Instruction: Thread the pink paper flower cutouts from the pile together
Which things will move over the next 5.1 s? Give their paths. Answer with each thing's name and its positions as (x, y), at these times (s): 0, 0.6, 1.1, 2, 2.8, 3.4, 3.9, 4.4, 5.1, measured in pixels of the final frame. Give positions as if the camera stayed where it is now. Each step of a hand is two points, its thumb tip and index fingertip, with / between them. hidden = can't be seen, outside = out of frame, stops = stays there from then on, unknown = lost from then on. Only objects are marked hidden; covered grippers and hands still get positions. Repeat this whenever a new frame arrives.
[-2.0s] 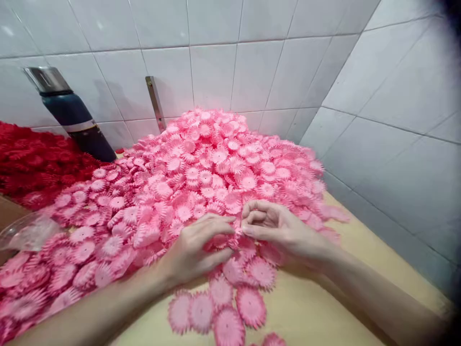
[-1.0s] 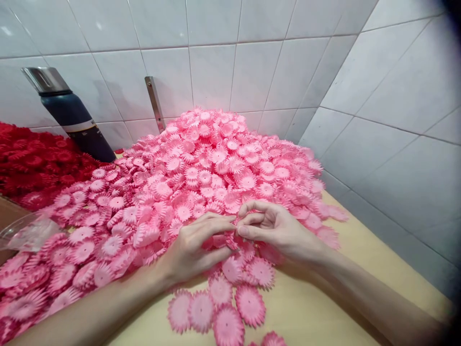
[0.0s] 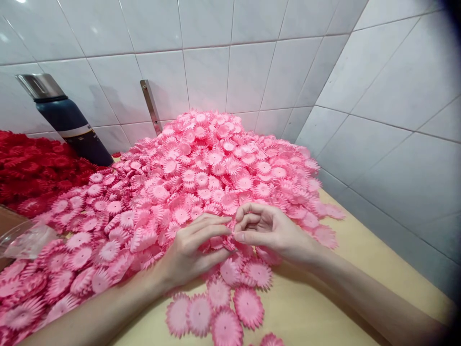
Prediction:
stack of pink paper flower cutouts: (231, 235) (233, 236) (231, 238) (230, 237) (231, 233) (217, 226) (227, 230) (209, 211) (217, 210)
left hand: (231, 251)/(238, 234) (230, 250)/(239, 230) (230, 251)/(233, 242) (232, 254)/(232, 243) (227, 246)/(227, 236) (219, 240)/(219, 215) (225, 245)/(217, 214) (216, 221)/(216, 199) (219, 229)/(216, 207)
right hand: (235, 239)/(237, 226) (236, 240)/(237, 229) (234, 243)/(237, 231) (233, 244)/(238, 233) (243, 229)/(246, 214) (250, 205)/(256, 204) (244, 208)/(249, 209) (245, 177)/(226, 202) (221, 205)/(232, 219)

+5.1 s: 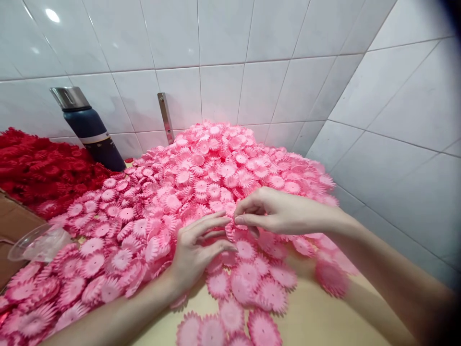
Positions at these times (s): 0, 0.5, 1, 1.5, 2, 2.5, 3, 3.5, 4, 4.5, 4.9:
left hand: (233, 245)/(230, 222) (230, 238)/(227, 218) (232, 239)/(229, 219) (232, 239)/(230, 220) (228, 239)/(226, 219) (227, 241)/(225, 225) (230, 243)/(229, 224) (229, 244)/(229, 225) (228, 243)/(226, 223) (223, 236)/(226, 229) (231, 239)/(224, 213)
right hand: (236, 220)/(247, 235) (235, 225)/(241, 238) (235, 236)/(241, 245) (237, 234)/(243, 244) (245, 228)/(246, 234) (257, 197)/(278, 200) (234, 232)/(236, 241) (233, 233)/(236, 240) (237, 227)/(239, 234) (258, 207)/(270, 209) (246, 214)/(250, 221)

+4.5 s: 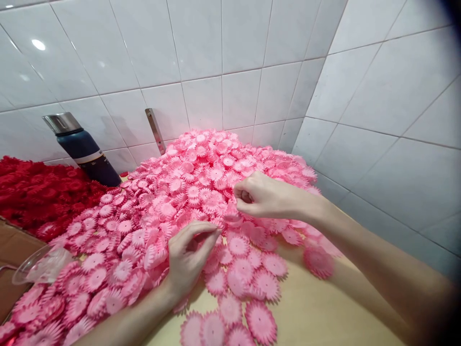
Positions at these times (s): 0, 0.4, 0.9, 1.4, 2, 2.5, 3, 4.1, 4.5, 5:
stack of pink paper flower cutouts: (218, 231) (223, 222) (215, 217) (217, 227) (216, 222) (219, 226) stops
left hand: (216, 236)/(218, 230) (224, 238)/(216, 216) (215, 231)/(205, 208) (219, 235)/(203, 213) (221, 237)/(211, 213) (220, 238)/(217, 220) (222, 238)/(213, 213) (226, 245)/(214, 216) (217, 234)/(217, 216) (219, 234)/(218, 235)
right hand: (245, 206)/(255, 206) (232, 214)/(237, 220) (230, 222)/(235, 226) (236, 216)/(239, 220) (231, 224)/(236, 228) (240, 211)/(248, 211) (234, 216)/(239, 224) (234, 234)/(230, 243) (234, 233)/(232, 240) (231, 231)/(231, 240)

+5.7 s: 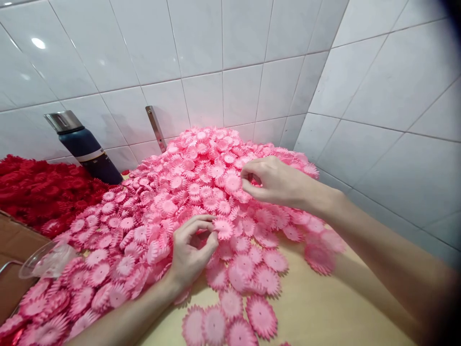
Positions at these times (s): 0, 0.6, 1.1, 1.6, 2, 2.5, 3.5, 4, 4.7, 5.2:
left hand: (215, 231)/(218, 235) (220, 227)/(223, 230) (222, 230)/(225, 230) (220, 228)/(224, 232) (221, 229)/(227, 231) (221, 232)/(226, 232) (221, 232)/(227, 234) (220, 230)/(226, 234) (218, 230)/(224, 236) (217, 227)/(221, 235)
right hand: (246, 184)/(253, 189) (232, 224)/(233, 231) (229, 224)/(235, 230) (230, 218)/(236, 225) (224, 224)/(235, 229) (231, 224)/(229, 232) (228, 228)/(235, 233) (232, 227)/(237, 235) (232, 227)/(236, 232) (238, 185)/(243, 184)

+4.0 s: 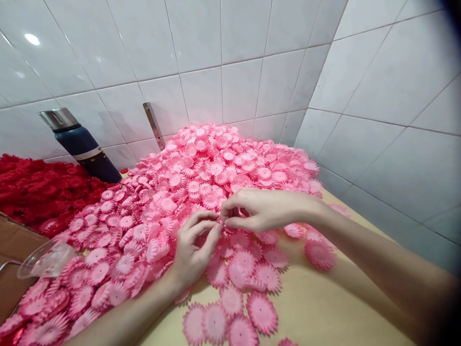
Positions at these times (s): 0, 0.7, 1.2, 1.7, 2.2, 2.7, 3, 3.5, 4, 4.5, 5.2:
left hand: (220, 227)/(226, 231) (218, 227)/(224, 233) (217, 224)/(221, 232) (223, 233)/(225, 220) (224, 235)/(221, 221) (222, 234)/(219, 214) (224, 236)/(221, 215) (225, 237)/(221, 215) (225, 239)/(223, 218) (220, 234)/(217, 217) (223, 238)/(221, 223)
right hand: (231, 224)/(237, 232) (232, 224)/(236, 229) (237, 181)/(243, 181) (230, 220)/(235, 227) (239, 190)/(249, 193) (235, 223)/(237, 233) (233, 227)/(228, 236) (231, 223)/(229, 232) (236, 222)/(234, 230) (241, 219)/(238, 227) (232, 222)/(233, 231)

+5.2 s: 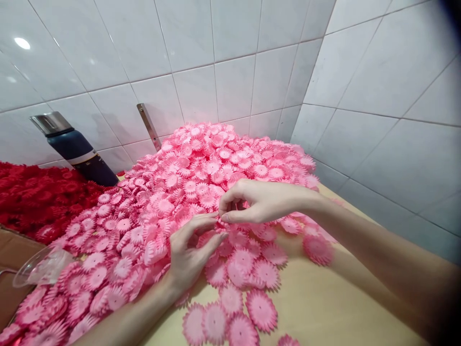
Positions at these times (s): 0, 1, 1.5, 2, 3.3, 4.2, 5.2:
left hand: (221, 237)/(218, 222) (222, 238)/(219, 222) (220, 237)/(219, 223) (219, 236)/(218, 227) (215, 229)/(216, 232) (207, 225)/(210, 223) (213, 231)/(214, 228)
right hand: (229, 221)/(230, 230) (231, 219)/(233, 227) (237, 217)/(240, 223) (234, 217)/(239, 224) (228, 221)/(234, 228) (240, 196)/(249, 197) (217, 230)/(225, 233)

